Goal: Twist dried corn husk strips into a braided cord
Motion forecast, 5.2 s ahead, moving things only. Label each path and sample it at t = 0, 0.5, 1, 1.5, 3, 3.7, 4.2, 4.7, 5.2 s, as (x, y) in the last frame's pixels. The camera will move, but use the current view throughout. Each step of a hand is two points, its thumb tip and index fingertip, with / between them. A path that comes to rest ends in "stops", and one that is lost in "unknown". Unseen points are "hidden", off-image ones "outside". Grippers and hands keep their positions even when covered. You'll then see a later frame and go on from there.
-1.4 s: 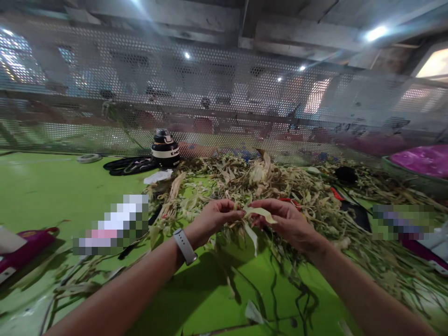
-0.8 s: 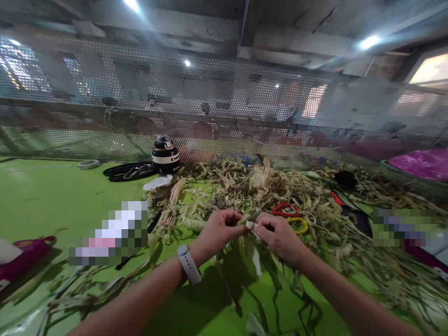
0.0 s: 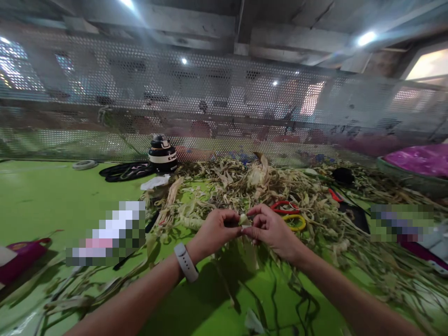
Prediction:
pale dried corn husk strips: (244, 223) (245, 221) (246, 227) (250, 236) (252, 227) (248, 222) (241, 210) (235, 206) (252, 221)
left hand: (246, 231)/(237, 233) (247, 232)/(241, 222) (245, 235)/(242, 227) (248, 241)/(245, 245) (258, 237)/(252, 245) (256, 230)/(245, 241) (248, 219)/(245, 218) (241, 209)/(238, 213) (259, 231)/(256, 245)
right hand: (242, 230)/(248, 218) (243, 230)/(247, 216) (243, 230)/(246, 227) (249, 221)/(250, 226) (271, 194)/(258, 202) (255, 209)/(254, 214) (251, 217)/(257, 230) (253, 217)/(259, 226) (257, 208)/(261, 218)

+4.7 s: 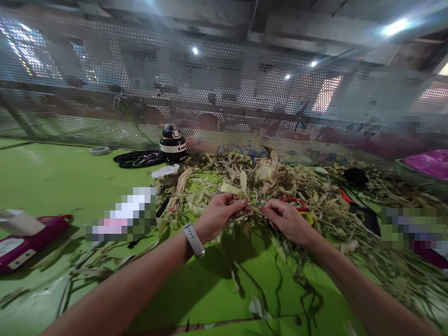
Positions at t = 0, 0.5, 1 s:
pale dried corn husk strips: (244, 199) (260, 214) (251, 203)
left hand: (251, 202)/(247, 205) (267, 224)/(262, 238) (257, 208)/(263, 208)
right hand: (261, 210)/(267, 220) (266, 202)/(269, 212) (277, 202)/(276, 199)

